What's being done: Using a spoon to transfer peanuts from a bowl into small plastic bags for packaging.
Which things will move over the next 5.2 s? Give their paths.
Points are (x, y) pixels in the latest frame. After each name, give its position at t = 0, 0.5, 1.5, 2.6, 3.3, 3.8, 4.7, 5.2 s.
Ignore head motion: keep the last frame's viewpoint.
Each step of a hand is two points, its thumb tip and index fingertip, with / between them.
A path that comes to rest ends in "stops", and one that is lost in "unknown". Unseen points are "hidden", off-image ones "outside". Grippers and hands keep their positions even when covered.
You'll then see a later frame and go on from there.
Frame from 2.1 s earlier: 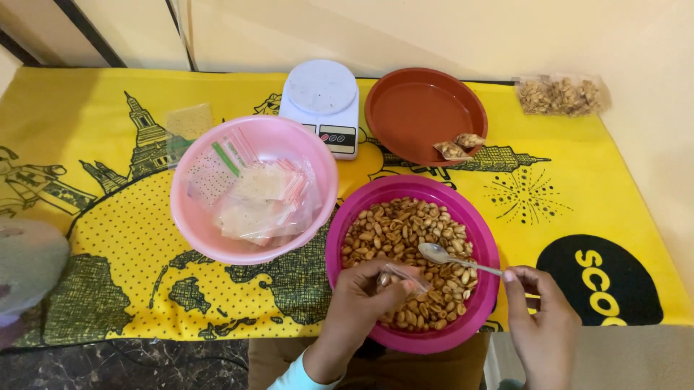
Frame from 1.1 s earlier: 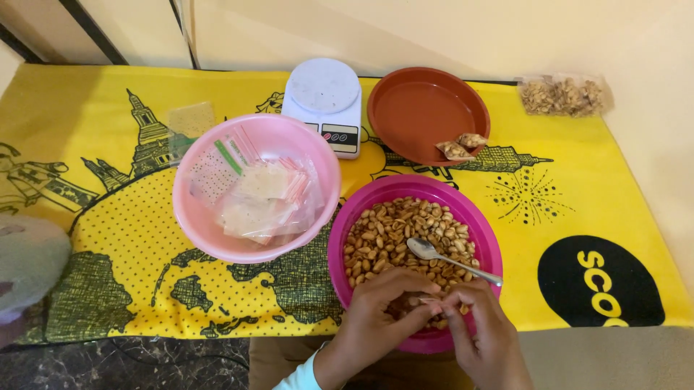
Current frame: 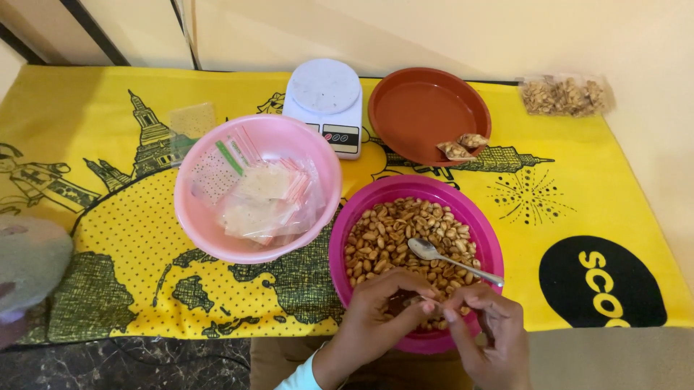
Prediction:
small clear zip bag of peanuts: (432, 310) (434, 313) (439, 316) (424, 304) (424, 310) (511, 161) (479, 127) (479, 127)
left hand: (434, 304)/(431, 294) (434, 307)/(435, 299) (437, 315)/(441, 307) (409, 287)/(412, 285) (416, 299)/(396, 275) (369, 275)/(366, 264) (284, 233)/(299, 232) (274, 202)/(284, 194)
right hand: (451, 314)/(468, 298) (448, 313)/(469, 305) (447, 318)/(480, 302) (445, 313)/(474, 304) (435, 317)/(439, 302) (539, 166)/(538, 161) (501, 148)/(504, 146) (482, 281)/(479, 258)

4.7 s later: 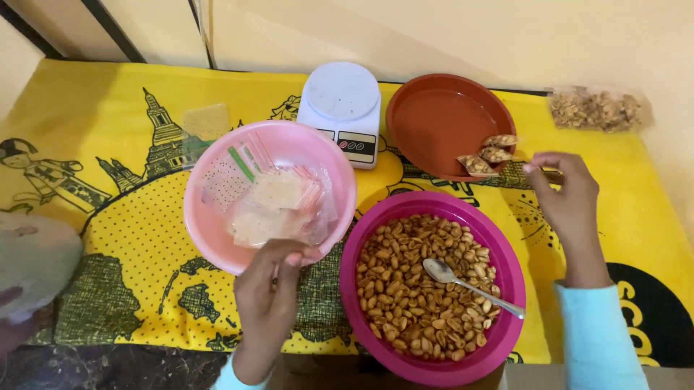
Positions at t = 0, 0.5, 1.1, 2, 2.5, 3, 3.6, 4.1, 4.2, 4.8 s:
metal spoon: (468, 286) (471, 283) (475, 293) (476, 309) (472, 329) (471, 333) (478, 333) (467, 331) (471, 331) (487, 334)
small clear zip bag: hidden hidden hidden (374, 243) (453, 305) (450, 299) (452, 295) (412, 292) (416, 296) (435, 304)
left hand: (294, 255)/(310, 252) (284, 209)/(296, 202) (282, 206)/(297, 197) (389, 274)/(392, 245) (450, 327)/(461, 320) (465, 333)/(450, 327) (452, 331)/(453, 319) (442, 325)/(442, 328) (441, 322)/(440, 325) (458, 332)/(480, 305)
right hand: (528, 166)/(531, 164) (499, 307)/(497, 282) (498, 312)/(496, 296) (466, 326)/(472, 300) (460, 330)/(459, 319) (452, 332)/(453, 317) (449, 332)/(452, 325) (448, 329)/(451, 319) (452, 327)/(456, 316) (459, 326)/(466, 316)

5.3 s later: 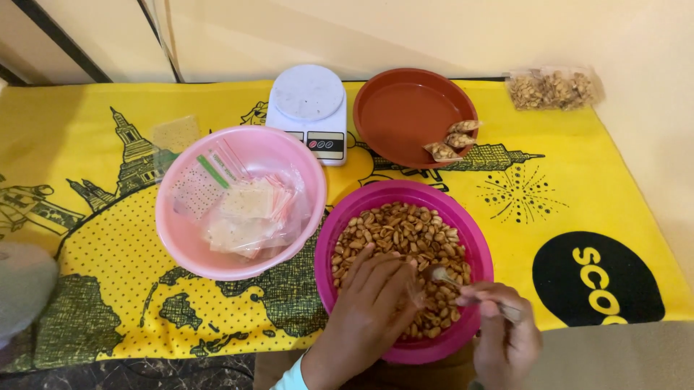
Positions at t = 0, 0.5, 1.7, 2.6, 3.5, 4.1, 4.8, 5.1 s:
metal spoon: (468, 292) (470, 308) (458, 284) (435, 307) (440, 281) (464, 277) (414, 308) (422, 308)
small clear zip bag: (416, 288) (407, 298) (380, 288) (398, 301) (360, 276) (377, 285) (393, 292) (385, 291)
left hand: (420, 300)/(416, 265) (425, 307)/(416, 270) (399, 294)/(380, 259) (421, 306)/(408, 276) (380, 283)/(349, 251) (397, 295)/(376, 258) (402, 297)/(392, 268) (402, 297)/(384, 261)
right hand: (487, 303)/(479, 295) (499, 314)/(507, 310) (489, 280)/(481, 266) (459, 315)/(449, 296) (448, 284)/(440, 272) (497, 270)/(490, 259) (416, 328)/(406, 308) (443, 327)/(434, 312)

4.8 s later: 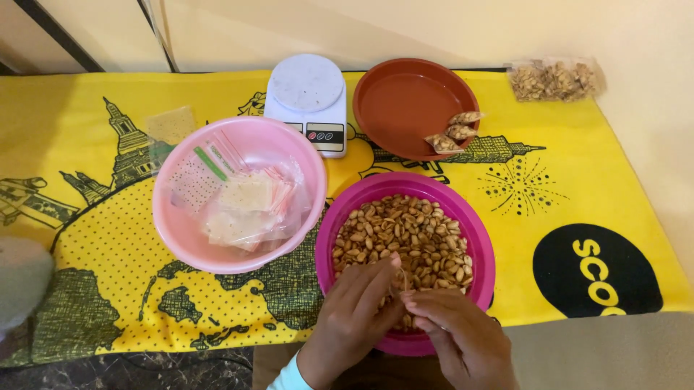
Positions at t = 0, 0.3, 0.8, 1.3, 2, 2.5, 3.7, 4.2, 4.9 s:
metal spoon: (418, 302) (426, 303) (471, 281) (435, 281) (473, 272) (426, 295) (459, 298) (485, 288) (448, 307)
small clear zip bag: (397, 287) (388, 285) (374, 282) (367, 277) (381, 282) (392, 288) (405, 294) (382, 268) (410, 273)
left hand: (405, 292)/(395, 263) (405, 292)/(388, 256) (391, 284)/(376, 256) (386, 280)/(366, 253) (400, 288)/(384, 253) (409, 299)/(397, 258) (386, 279)/(416, 270) (365, 261)/(385, 239) (390, 266)/(419, 243)
right hand: (420, 322)/(409, 303) (447, 321)/(438, 307) (511, 298)/(505, 285) (445, 277)/(440, 262) (517, 268)/(521, 248) (445, 303)/(440, 276) (507, 311)/(499, 295) (523, 288)/(521, 273) (433, 310)/(434, 286)

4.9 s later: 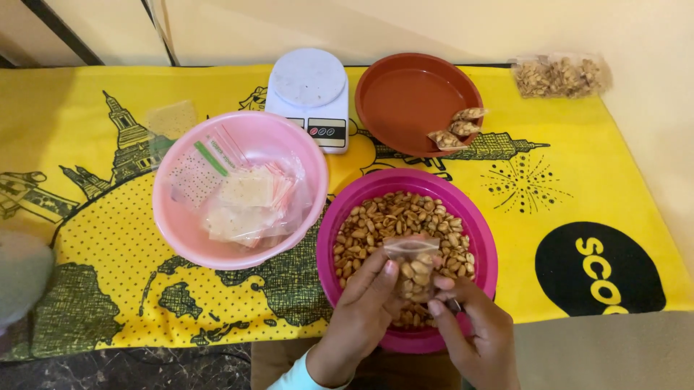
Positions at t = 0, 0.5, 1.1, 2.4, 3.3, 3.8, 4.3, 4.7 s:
metal spoon: (451, 304) (454, 297) (459, 311) (433, 269) (493, 257) (464, 245) (446, 249) (440, 256)
small clear zip bag: (413, 270) (432, 277) (442, 294) (364, 257) (383, 255) (396, 265) (387, 267) (384, 269)
left hand: (393, 263)/(423, 240) (419, 278)/(452, 254) (429, 288)/(465, 263) (353, 262)/(362, 224) (377, 257)/(387, 223) (387, 260)/(402, 230) (376, 250)/(408, 233) (375, 250)/(409, 234)
right hand: (435, 307)/(437, 284) (422, 297)/(423, 287) (422, 312)/(425, 295) (448, 267)/(447, 239) (548, 252)/(560, 237) (506, 231)/(508, 206) (493, 249)/(489, 218) (492, 268)/(478, 248)

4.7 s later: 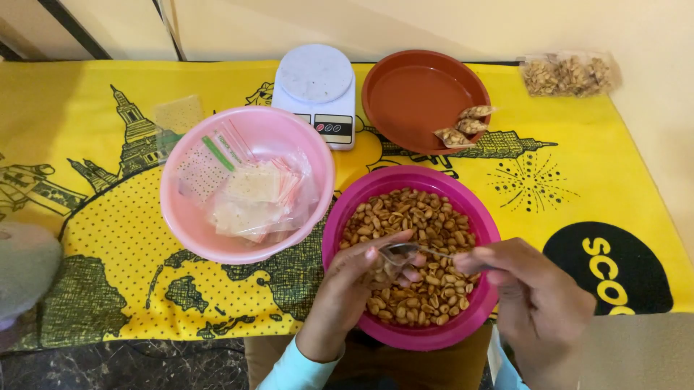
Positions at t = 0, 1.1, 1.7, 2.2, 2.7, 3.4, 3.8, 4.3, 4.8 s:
metal spoon: (445, 255) (436, 242) (483, 229) (444, 241) (452, 247) (438, 261) (458, 261) (455, 259) (483, 251)
small clear zip bag: (387, 266) (361, 251) (383, 255) (381, 263) (383, 264) (385, 262) (386, 270) stops
left hand: (379, 248)/(413, 232) (344, 242)/(370, 214) (373, 243)/(401, 223) (369, 239)/(407, 251) (381, 251)/(402, 258) (393, 261)/(410, 247) (397, 266)/(410, 266) (399, 267)/(417, 252) (394, 263)/(411, 235)
right hand: (497, 267)/(483, 247) (462, 230)/(455, 216) (535, 215)/(535, 202) (494, 257)/(490, 231) (510, 267)/(500, 248) (488, 300)/(464, 272) (511, 268)/(520, 246) (502, 256)/(509, 239) (541, 239)/(550, 231)

